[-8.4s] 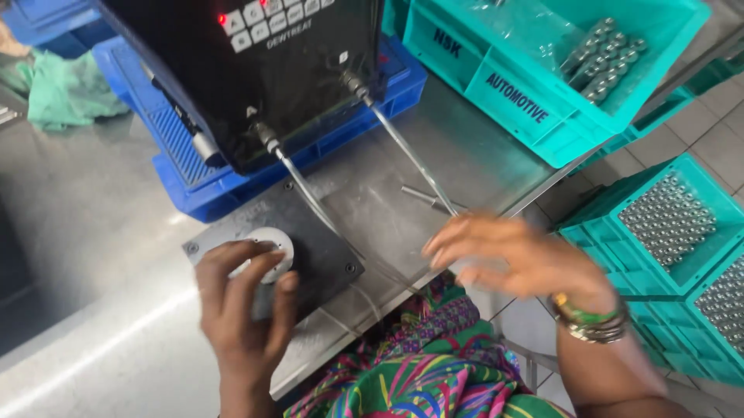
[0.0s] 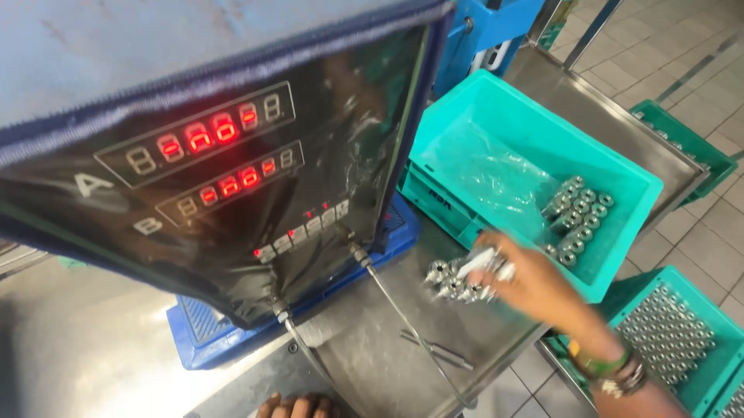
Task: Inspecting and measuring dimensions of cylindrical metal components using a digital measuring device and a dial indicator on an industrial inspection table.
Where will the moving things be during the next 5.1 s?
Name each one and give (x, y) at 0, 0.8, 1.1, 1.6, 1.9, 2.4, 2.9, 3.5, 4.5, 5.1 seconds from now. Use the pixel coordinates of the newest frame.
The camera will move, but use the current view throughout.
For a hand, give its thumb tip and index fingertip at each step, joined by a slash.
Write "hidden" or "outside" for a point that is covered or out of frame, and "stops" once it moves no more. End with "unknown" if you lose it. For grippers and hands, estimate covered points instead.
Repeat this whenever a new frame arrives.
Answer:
bunch of steel cylinders: (486, 268) (451, 296) stops
bunch of steel cylinders: hidden hidden hidden hidden hidden (542, 229) (532, 225) (518, 215) (566, 267) (478, 284)
right hand: (474, 277)/(478, 240) (529, 220)/(543, 211) (543, 240)/(564, 217) (536, 231)/(557, 224) (534, 223)/(558, 223) (518, 231)/(544, 226) (523, 246)/(523, 212) (513, 231)/(503, 208) (562, 258)/(566, 228) (471, 306)/(467, 271)

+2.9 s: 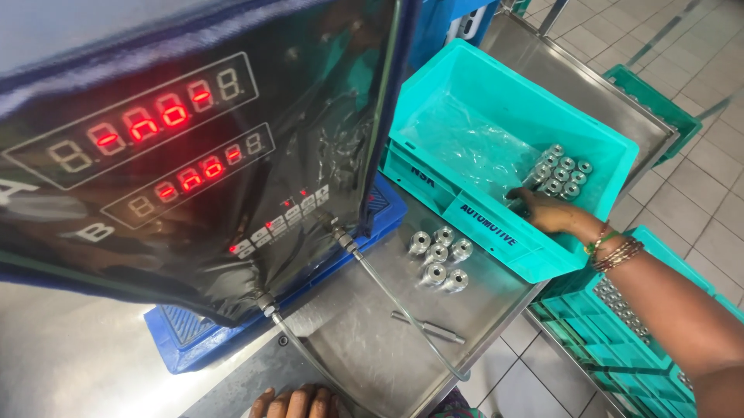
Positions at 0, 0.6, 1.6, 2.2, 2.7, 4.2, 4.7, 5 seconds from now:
bunch of steel cylinders: (521, 204) (507, 194) (557, 242) (470, 266) (481, 277) stops
bunch of steel cylinders: hidden hidden hidden (542, 228) hidden (517, 204) stops
right hand: (513, 225)/(511, 192) (502, 211)/(491, 188) (552, 234)/(555, 204) (464, 289)/(458, 254) (540, 232)/(543, 211) (525, 232)/(501, 212) (503, 211)/(508, 204) (504, 216)/(500, 203)

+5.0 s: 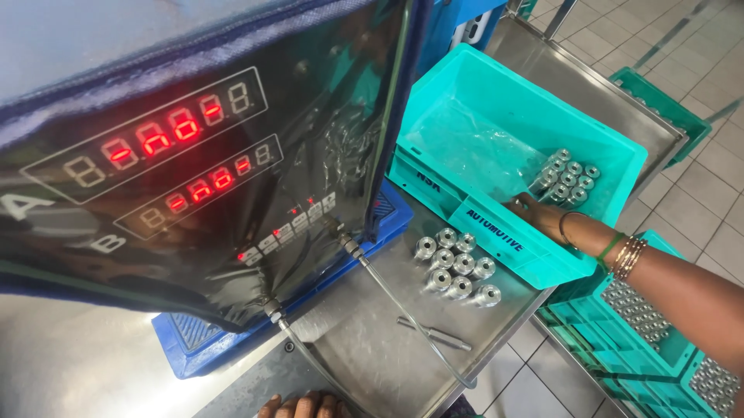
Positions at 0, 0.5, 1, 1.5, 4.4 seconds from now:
bunch of steel cylinders: (520, 206) (537, 191) (469, 313) (437, 294) (461, 305)
right hand: (509, 217)/(506, 204) (534, 208)/(527, 175) (474, 327)/(448, 295) (471, 316)/(428, 298) (541, 107)/(558, 79)

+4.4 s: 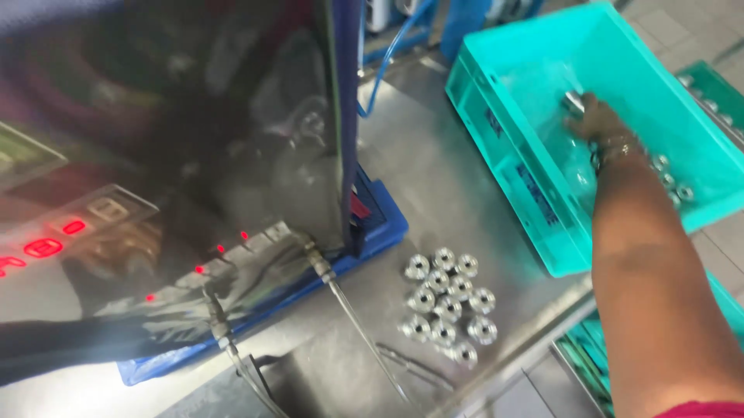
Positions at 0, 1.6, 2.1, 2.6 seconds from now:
bunch of steel cylinders: hidden (617, 205) (604, 193) (601, 196)
right hand: (564, 120)/(589, 88) (603, 192)/(627, 175) (597, 209)/(605, 180) (599, 209)/(604, 185)

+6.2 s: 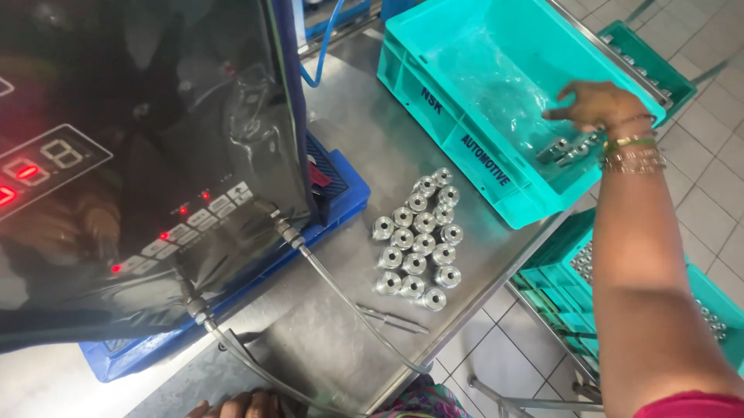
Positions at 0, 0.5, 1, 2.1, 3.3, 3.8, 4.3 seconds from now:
teal NSK Automotive plastic crate: (511, 104) (511, 104) (511, 104) (511, 104) (511, 104) (519, 111) (566, 71)
bunch of steel cylinders: (591, 139) (572, 138) (563, 127) (407, 182) stops
bunch of steel cylinders: (558, 153) (558, 153) (558, 153) (558, 153) (497, 257) (463, 245) (463, 245)
right hand: (543, 118)/(564, 99) (559, 131)/(588, 123) (557, 138)/(566, 116) (551, 160)/(551, 126) (486, 258)/(484, 237) (494, 207)/(510, 164) (530, 150)/(555, 120)

